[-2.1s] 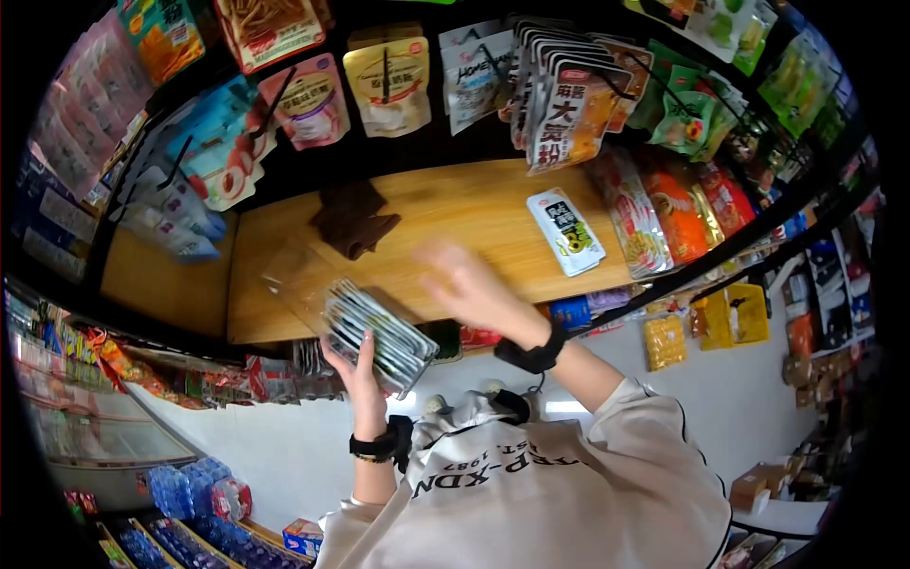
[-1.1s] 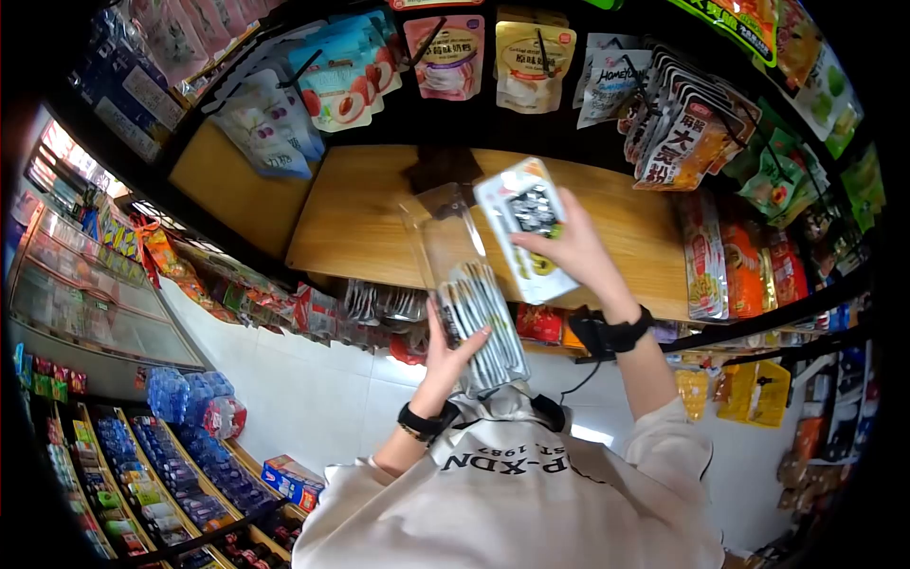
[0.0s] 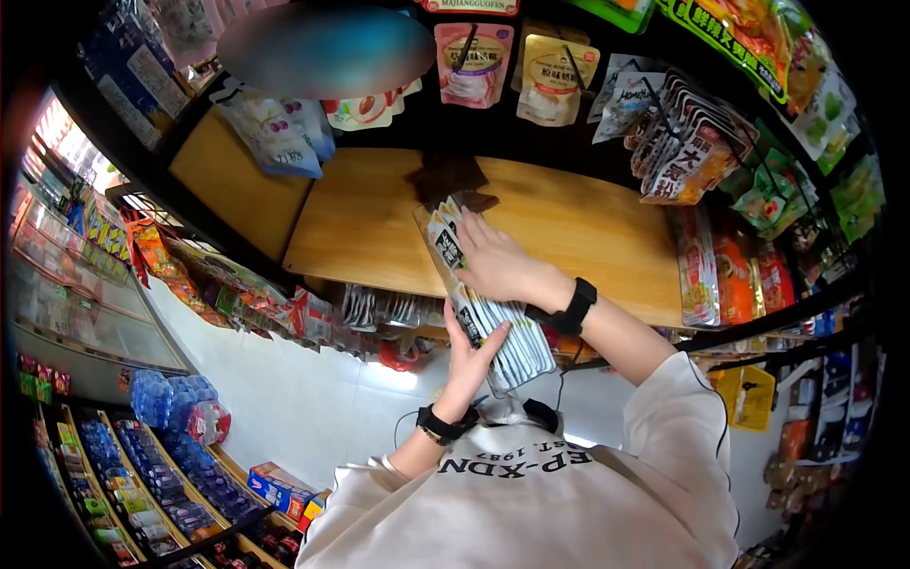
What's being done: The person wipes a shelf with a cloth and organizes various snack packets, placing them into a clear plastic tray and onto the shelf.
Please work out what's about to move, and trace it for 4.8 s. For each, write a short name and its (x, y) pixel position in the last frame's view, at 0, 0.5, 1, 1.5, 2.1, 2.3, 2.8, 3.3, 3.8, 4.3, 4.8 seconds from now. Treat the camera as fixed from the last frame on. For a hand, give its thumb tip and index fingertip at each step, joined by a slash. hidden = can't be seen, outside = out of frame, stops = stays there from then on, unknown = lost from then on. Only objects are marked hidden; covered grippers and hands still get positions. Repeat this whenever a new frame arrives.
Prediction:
clear plastic tray of white snack packets: (483, 299) (483, 289) (486, 350) (573, 408) (646, 440) (650, 424) (651, 386) (651, 353) (640, 336) (654, 336) (654, 336)
stack of white and black snack packets: (451, 245) (471, 239) (504, 305) (603, 368) (672, 409) (673, 394) (660, 354) (658, 335) hidden hidden hidden
clear plastic tray for red packets: (697, 267) (697, 267) (697, 267) (697, 267) (697, 267) (697, 267) (697, 267) (697, 267) (697, 267) (696, 267) (677, 285)
stack of red and white snack packets: (700, 296) (700, 296) (700, 296) (700, 296) (700, 296) (700, 296) (700, 296) (700, 296) (700, 296) (700, 297) (677, 318)
left hand: (503, 325)/(455, 296) (500, 324)/(455, 289) (464, 409)/(454, 351) (556, 458)/(550, 391) (637, 470)/(621, 424) (645, 451)/(628, 410) (654, 405)/(639, 374) (638, 394)/(624, 359) (638, 382)/(627, 385) (703, 315)/(691, 293) (678, 341)/(674, 312)
right hand: (461, 268)/(464, 217) (497, 238)/(493, 212) (515, 435)/(537, 367) (557, 507)/(553, 453) (635, 512)/(639, 467) (639, 488)/(639, 451) (656, 444)/(649, 413) (664, 377)/(658, 346) (650, 342)/(649, 333) (714, 342)/(710, 336) (698, 334)/(694, 320)

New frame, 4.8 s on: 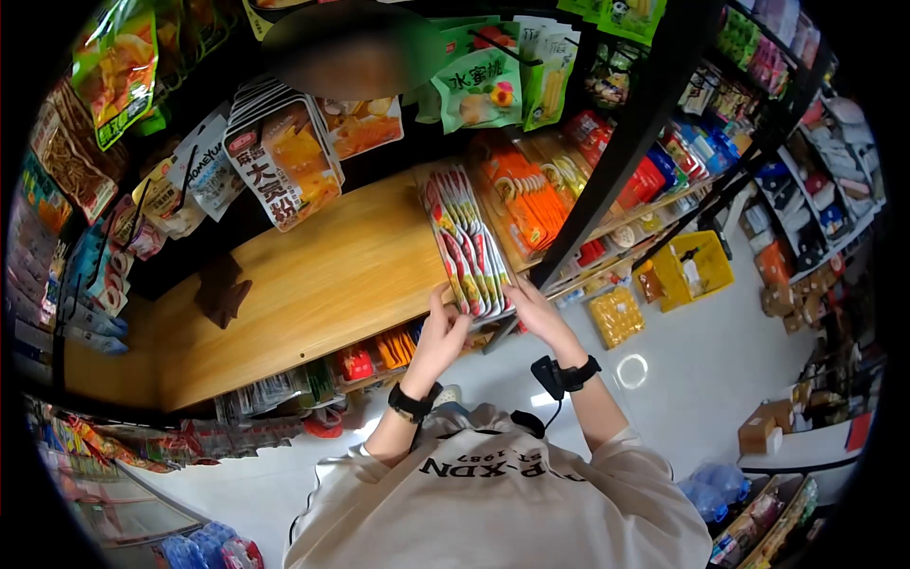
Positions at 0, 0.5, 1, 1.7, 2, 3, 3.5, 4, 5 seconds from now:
clear plastic tray for red packets: (466, 242) (458, 331) (445, 410) (403, 418) (342, 395) (239, 351) (222, 349) (236, 353) (232, 345)
stack of red and white snack packets: (452, 203) (426, 285) (410, 376) (368, 396) (299, 355) (369, 251) stops
stack of red and white snack packets: (479, 277) (488, 374) (491, 453) (441, 467) (377, 443) (248, 376) (222, 376) (243, 388) (285, 310)
left hand: (464, 313)/(448, 283) (430, 338)/(446, 318) (458, 438)/(434, 408) (419, 453)/(388, 422) (325, 419)/(314, 388) (227, 380)/(219, 357) (233, 390)/(208, 362) (242, 391)/(216, 367) (219, 370)/(222, 361)
right hand: (506, 282)/(504, 266) (532, 393)/(509, 347) (485, 442)/(472, 399) (379, 434)/(377, 394) (290, 386)/(291, 348) (254, 404)/(256, 363) (229, 396)/(211, 350) (243, 399)/(237, 360) (275, 323)/(291, 285)

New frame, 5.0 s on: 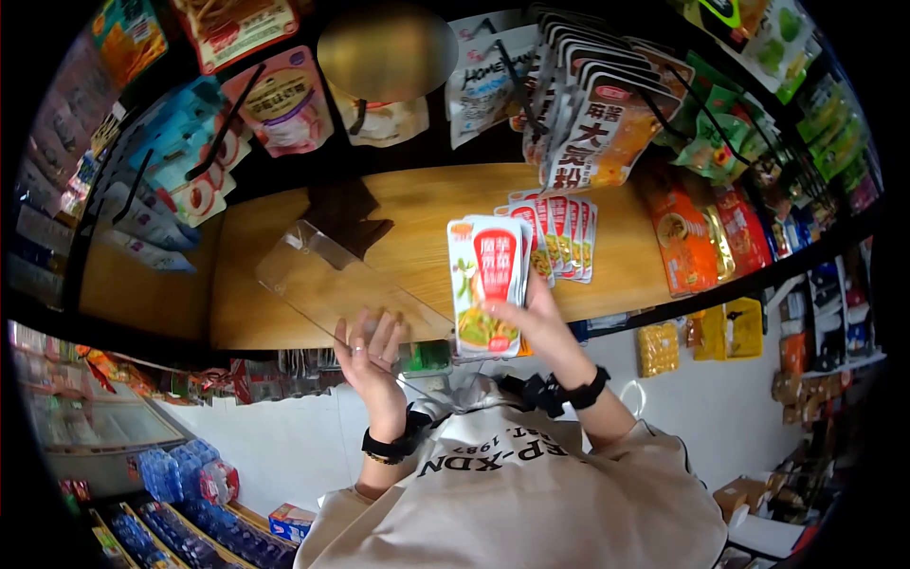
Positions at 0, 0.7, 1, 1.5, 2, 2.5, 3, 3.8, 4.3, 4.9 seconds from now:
clear plastic tray for red packets: (355, 296) (298, 344) (288, 342) (277, 362) (303, 379) (335, 424) (436, 493) (422, 503) (429, 496) (411, 542)
stack of red and white snack packets: (488, 286) (389, 268) stops
brown cloth: (343, 219) (343, 219) (335, 219) (348, 203) (288, 326) (353, 413) (501, 496) (459, 477) (351, 440) (468, 463)
left hand: (354, 335)/(342, 315) (285, 372)/(286, 356) (281, 367)/(283, 351) (266, 390)/(275, 368) (310, 395)/(270, 366) (371, 468)/(293, 440) (454, 527)/(378, 502) (456, 509)/(386, 513) (474, 505)/(387, 512) outside/(360, 561)
right hand: (483, 302)/(493, 257) (394, 280)/(417, 222) (334, 243)/(332, 190) (323, 206)/(329, 177) (271, 327)/(256, 300) (372, 469)/(356, 448) (507, 521)/(498, 514) (503, 511)/(478, 513) (424, 500)/(403, 503) (520, 493)/(503, 491)

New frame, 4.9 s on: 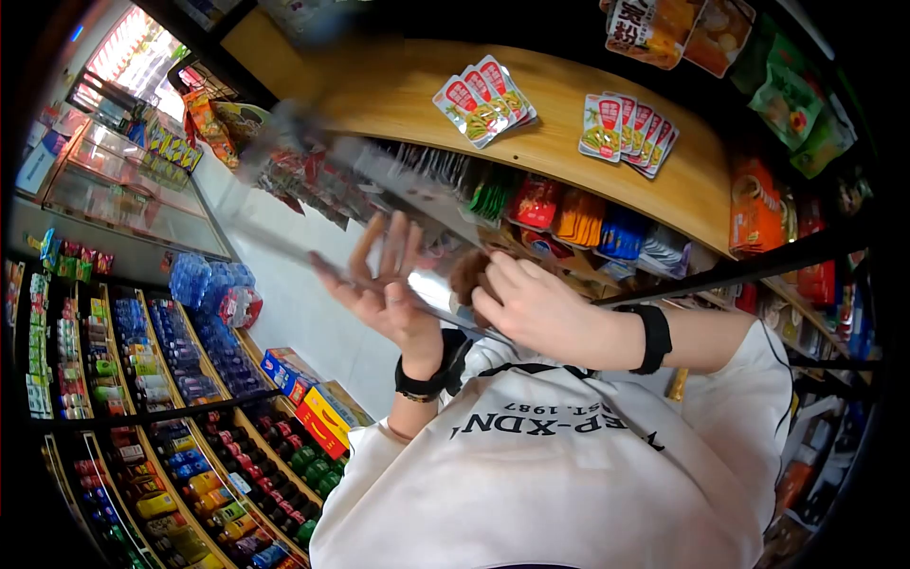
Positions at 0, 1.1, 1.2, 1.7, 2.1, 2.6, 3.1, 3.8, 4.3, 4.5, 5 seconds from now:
clear plastic tray for red packets: (370, 228) (496, 260) (476, 263) (429, 236) (478, 231) (514, 247) (558, 253) (540, 268) (410, 234) (388, 224) (338, 271)
brown cloth: (472, 277) (476, 183) (471, 219) (515, 304) (516, 195) (533, 223) (563, 340) (552, 199) (517, 260) (529, 267) (502, 292)
left hand: (387, 278)/(310, 250) (488, 275)/(420, 232) (467, 276)/(409, 237) (467, 268)/(372, 231) (515, 300)/(462, 263) (525, 311)/(497, 259) (544, 328)/(528, 261) (536, 342)/(503, 267) (413, 286)/(345, 237) (373, 269)/(312, 228) (378, 323)/(276, 313)
right hand: (505, 309)/(489, 287) (502, 202)/(497, 191) (499, 251)/(493, 236) (521, 308)/(513, 279) (576, 141)/(528, 141) (528, 237)/(508, 205) (533, 307)/(539, 311) (575, 184)/(559, 173) (516, 256)/(505, 264) (528, 263)/(514, 272) (538, 256)/(499, 250)

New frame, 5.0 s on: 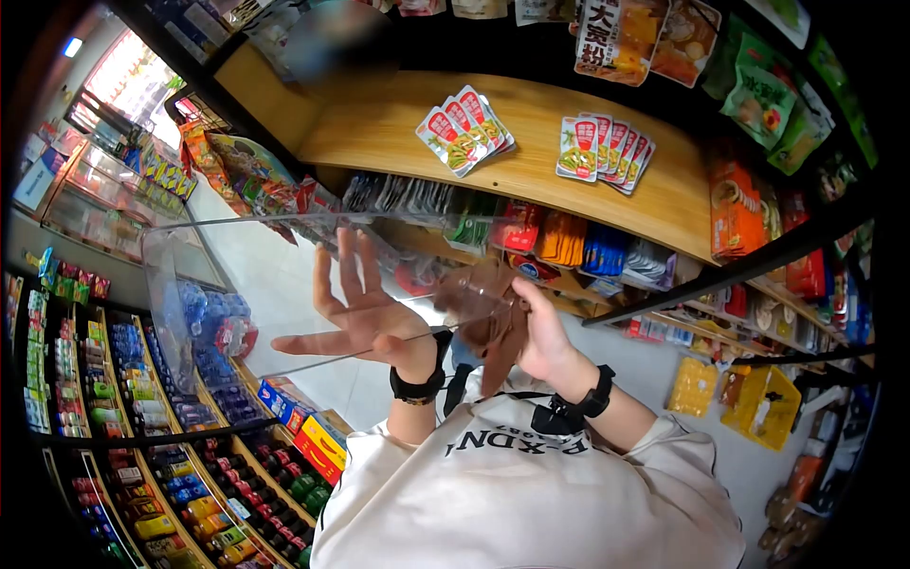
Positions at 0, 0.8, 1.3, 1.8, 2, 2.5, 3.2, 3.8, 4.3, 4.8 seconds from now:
clear plastic tray for red packets: (327, 296) (439, 244) (441, 267) (361, 266) (395, 284) (370, 332) (334, 332) (338, 307) (319, 247) (398, 166)
brown cloth: (483, 313) (560, 212) (499, 235) (487, 301) (492, 259) (437, 285) (413, 307) (453, 249) (374, 131) (374, 131)
left hand: (362, 341)/(271, 334) (329, 335)/(322, 352) (412, 300)/(386, 266) (316, 313)/(326, 255) (360, 294)/(369, 251) (356, 305)/(359, 280) (322, 314)/(317, 285) (306, 312)/(317, 304) (279, 260)/(290, 249) (278, 193)/(317, 175)
right hand: (516, 276)/(479, 273) (561, 215)/(558, 206) (520, 253)/(501, 248) (492, 294)/(484, 297) (497, 259)/(476, 247) (437, 328)/(416, 318) (421, 337)/(406, 328) (421, 232)/(435, 215) (327, 195)/(347, 137) (490, 135)/(470, 127)

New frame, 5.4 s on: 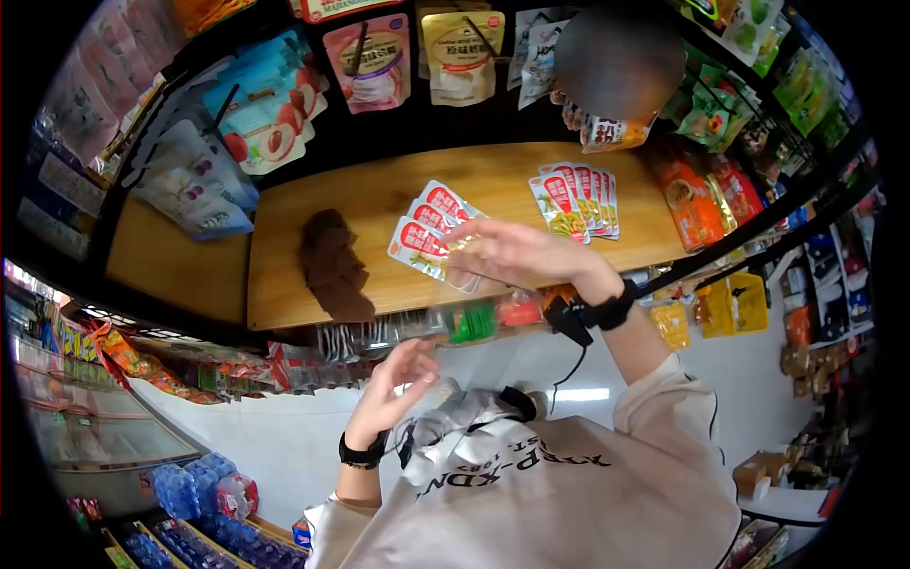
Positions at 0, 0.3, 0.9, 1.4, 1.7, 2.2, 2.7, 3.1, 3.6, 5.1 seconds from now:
clear plastic tray for red packets: (462, 320) (338, 354) (351, 352) (362, 362) (386, 350) (406, 364) (473, 377) (481, 387) (439, 396) (338, 382)
stack of red and white snack packets: (576, 201) (576, 201) (578, 199) (582, 190) (531, 264) (468, 369) (546, 391) (552, 404) (498, 384) (396, 382)
left hand: (431, 379)/(426, 341) (325, 389)/(335, 359) (328, 379)/(330, 357) (337, 384)/(349, 364) (383, 373)/(367, 360) (440, 381)/(406, 380) (509, 394)/(474, 394) (508, 404)/(477, 403) (467, 416)/(431, 411) (338, 409)/(328, 404)
right hand: (484, 252)/(451, 237) (435, 255)/(467, 184) (559, 202)/(615, 176) (575, 194)/(591, 182) (527, 282)/(531, 244) (496, 397)/(492, 339) (551, 394)/(517, 363) (564, 415)/(528, 389) (532, 404)/(522, 345) (434, 251)/(440, 212)

